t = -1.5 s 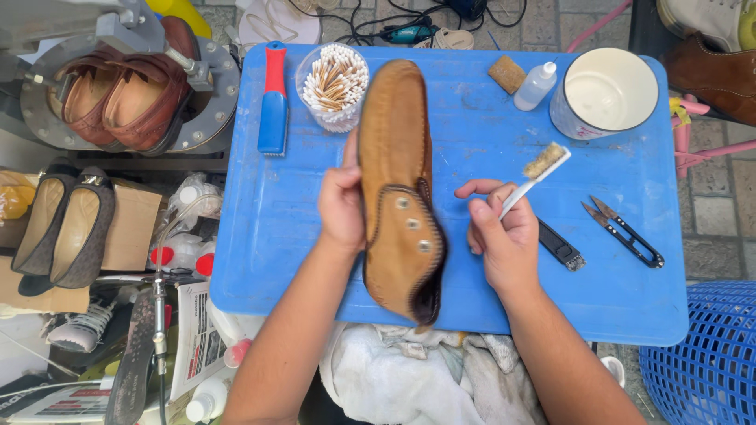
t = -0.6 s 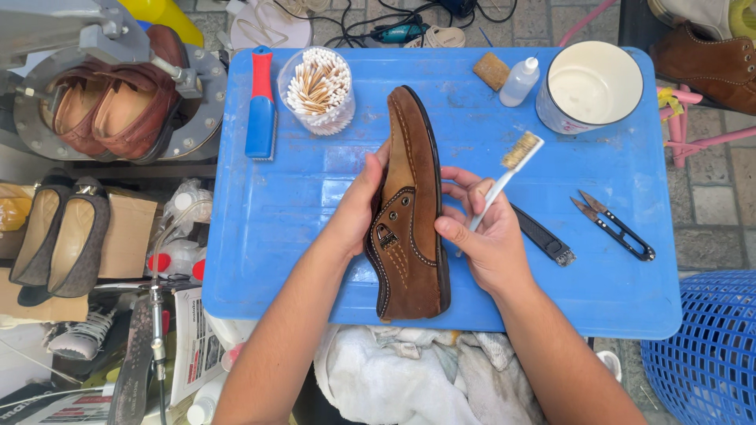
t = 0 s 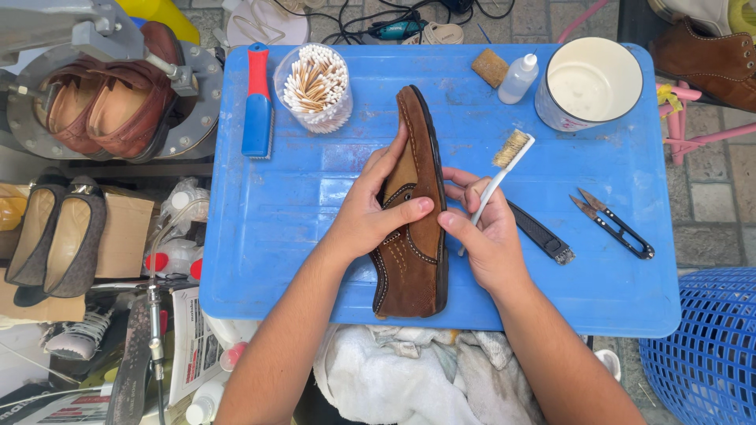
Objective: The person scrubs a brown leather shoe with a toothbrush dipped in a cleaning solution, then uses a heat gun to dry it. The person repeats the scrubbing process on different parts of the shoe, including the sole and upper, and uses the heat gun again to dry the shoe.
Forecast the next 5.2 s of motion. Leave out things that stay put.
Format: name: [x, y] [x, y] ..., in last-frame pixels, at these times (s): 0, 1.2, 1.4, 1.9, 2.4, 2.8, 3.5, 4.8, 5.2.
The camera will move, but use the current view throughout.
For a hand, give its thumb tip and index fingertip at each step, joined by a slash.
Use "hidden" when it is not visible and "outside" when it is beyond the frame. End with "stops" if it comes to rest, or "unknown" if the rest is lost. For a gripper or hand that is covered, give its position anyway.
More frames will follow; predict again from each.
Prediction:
brown suede shoe: [416, 203] [403, 196] [403, 196] [397, 243] [392, 225] [369, 231] [386, 242] stops
white toothbrush: [496, 183] [471, 184] [471, 184] [526, 183] [521, 178] [482, 211] hidden [750, 32] outside
brown suede shoe: [709, 67] [709, 67] [709, 67] [709, 67] [709, 67] hidden hidden outside outside
left hand: [430, 207]/[404, 124] [417, 191]/[386, 118] [414, 193]/[393, 123] [409, 257]/[443, 186] [371, 294]/[345, 233] [133, 311]/[119, 302] [99, 384]/[111, 390] [460, 326]/[464, 309] [493, 289]/[500, 261]
right hand: [445, 217]/[468, 206] [430, 239]/[454, 214] [428, 239]/[454, 216] [467, 208]/[496, 192] [469, 193]/[499, 185] [445, 201]/[475, 188] [466, 180]/[490, 179] [740, 76]/[753, 66] outside

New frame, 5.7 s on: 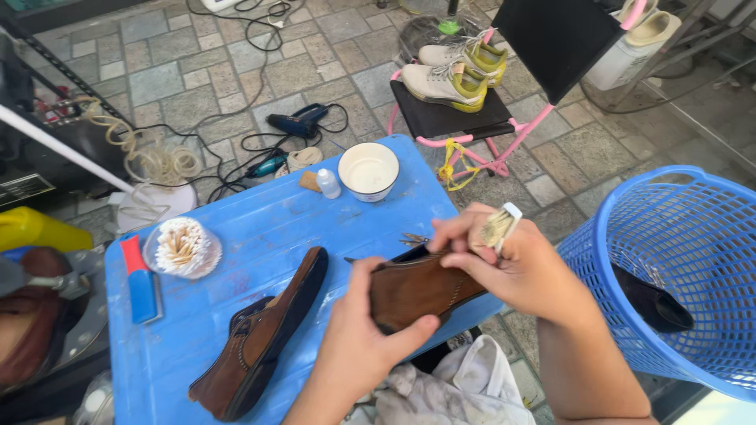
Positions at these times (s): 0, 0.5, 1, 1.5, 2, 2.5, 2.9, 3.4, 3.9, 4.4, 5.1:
white toothbrush: [499, 233] [388, 266] [329, 279] [321, 278] [324, 277] [358, 258] [363, 257] [357, 255] [448, 342] [600, 264] [544, 286]
brown suede shoe: [425, 289] [268, 336] [187, 349] [195, 343] [209, 340] [203, 339] [220, 331] [214, 340] [328, 292] [535, 243] [437, 294]
left hand: [431, 323]/[388, 263] [347, 396]/[313, 338] [271, 339]/[229, 321] [268, 324]/[249, 304] [276, 319]/[260, 304] [269, 322]/[256, 304] [283, 322]/[254, 293] [273, 325]/[261, 304] [355, 268]/[330, 269] [476, 265]/[464, 228] [419, 300]/[390, 255]
right hand: [456, 256]/[496, 252] [349, 319]/[376, 294] [306, 334]/[323, 306] [303, 321]/[318, 307] [308, 314]/[323, 308] [309, 313]/[341, 291] [314, 306]/[340, 289] [312, 319]/[342, 291] [388, 418]/[414, 330] [540, 333]/[536, 271] [511, 299]/[513, 303]

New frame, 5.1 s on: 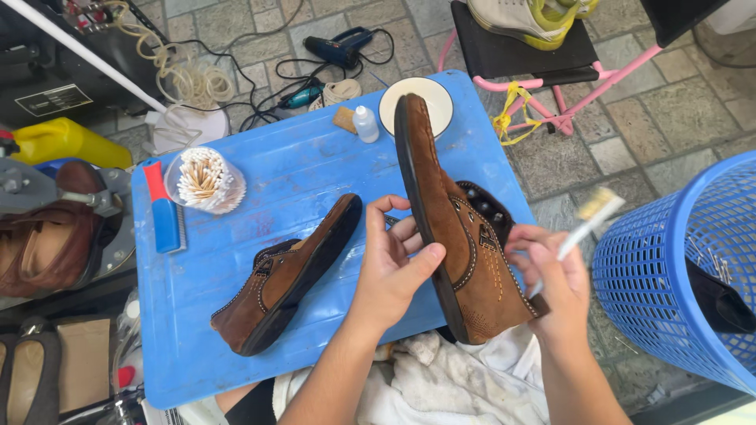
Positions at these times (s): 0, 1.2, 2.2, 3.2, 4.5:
brown suede shoe: [287, 277] [287, 277] [315, 274] [285, 242] [285, 252]
white toothbrush: [573, 240] [583, 53] hidden [315, 210] [279, 275]
brown suede shoe: [461, 236] [536, 85] [438, 93] stops
left hand: [441, 248]/[411, 206] [291, 301]/[292, 279] [285, 299]/[263, 258] [248, 311]/[208, 261] [254, 317]/[203, 277]
right hand: [536, 252]/[538, 258] [549, 110]/[580, 89] unknown

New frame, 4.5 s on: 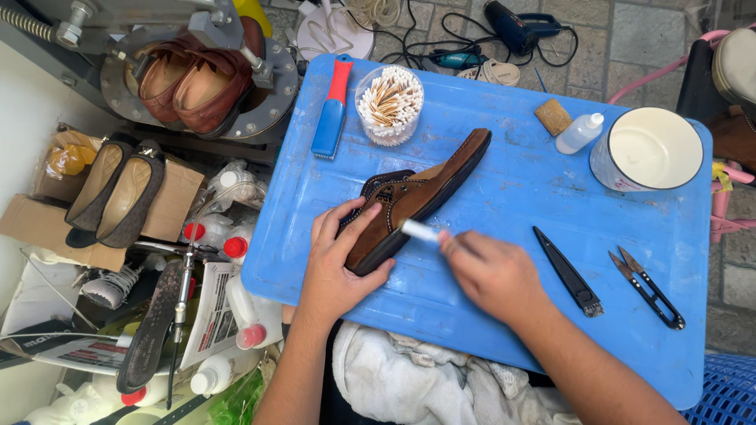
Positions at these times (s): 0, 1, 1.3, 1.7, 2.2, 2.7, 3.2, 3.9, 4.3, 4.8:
brown suede shoe: [408, 203] [468, 193] [483, 191] [483, 193] [485, 192] [479, 198] [453, 229] [435, 218] stops
white toothbrush: [437, 237] [542, 196] [555, 215] [548, 227] [552, 231] [581, 228] [582, 251] [567, 222] [563, 221] [557, 218]
left hand: [391, 264]/[373, 202] [462, 272]/[423, 196] [503, 281]/[464, 196] [491, 286]/[495, 222] [506, 273]/[509, 216] [553, 274]/[565, 232] [568, 280]/[578, 244] [550, 244]/[558, 218] [548, 244]/[556, 216] [545, 243]/[556, 212]
right hand: [455, 248]/[453, 239] [522, 222]/[544, 200] [514, 252]/[531, 218] [509, 286]/[529, 219] [515, 294]/[535, 217] [537, 288]/[544, 212] [547, 279]/[547, 235] [536, 245]/[529, 228] [539, 244]/[528, 229] [543, 240]/[524, 228]

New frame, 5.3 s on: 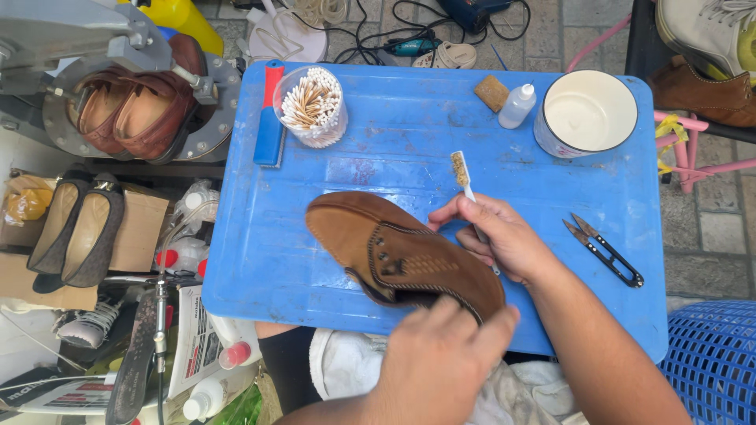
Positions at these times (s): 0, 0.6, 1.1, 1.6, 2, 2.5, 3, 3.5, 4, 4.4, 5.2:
brown suede shoe: [402, 254] [396, 222] [373, 220] [368, 204] [363, 195] [364, 196] [365, 204] [367, 205] [366, 194] [367, 192] [375, 201]
white toothbrush: [470, 198] [478, 182] [441, 226] [457, 196] [469, 176] [466, 183] [471, 178] [463, 190] [427, 196] [400, 219] [467, 171]
left hand: [487, 351]/[513, 308] [330, 320]/[361, 319] [344, 272]/[319, 241] [346, 233]/[323, 210] [336, 225]/[319, 201] [328, 227]/[289, 205] [328, 238]/[299, 232] [327, 237]/[300, 231] [317, 207]/[304, 197] [322, 210]/[311, 192] [342, 226]/[340, 202]
right hand: [466, 199]/[439, 219] [450, 202]/[458, 192] [418, 244]/[407, 211] [447, 225]/[449, 181] [473, 193]/[479, 181] [465, 208]/[466, 202] [477, 197]/[478, 189] [473, 201]/[475, 190] [443, 210]/[443, 199] [422, 228]/[419, 218] [469, 193]/[471, 180]

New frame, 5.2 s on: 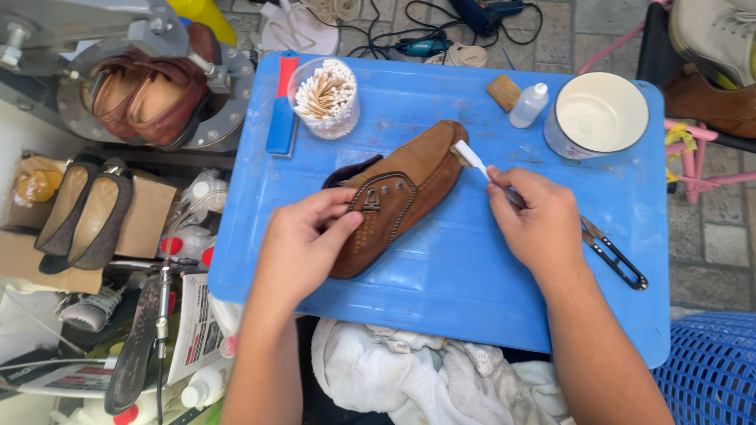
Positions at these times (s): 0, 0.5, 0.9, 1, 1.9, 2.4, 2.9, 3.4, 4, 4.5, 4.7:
brown suede shoe: [392, 195] [371, 209] [370, 216] [376, 219] [360, 195] [367, 197] [379, 197] [403, 195] stops
white toothbrush: [484, 170] [471, 181] [479, 175] [476, 177] [481, 172] [474, 170] [630, 104] [661, 85] [445, 257] [453, 266] [440, 294]
left hand: [359, 217]/[357, 194] [348, 249]/[352, 238] [349, 272]/[353, 260] [333, 269]/[337, 256] [333, 263]/[303, 233] [325, 260]/[333, 260] [365, 280]/[340, 254] [375, 256]/[374, 247] [398, 246]/[392, 261] [397, 248]/[392, 262] [390, 247]/[405, 238]
right hand: [485, 192]/[487, 179] [479, 198]/[478, 186] [484, 188]/[484, 177] [483, 189]/[483, 178] [483, 184]/[487, 167] [479, 181]/[481, 165] [640, 128]/[640, 115] [677, 108]/[684, 94] [467, 277]/[450, 261] [466, 285]/[460, 276] [458, 299]/[460, 294]

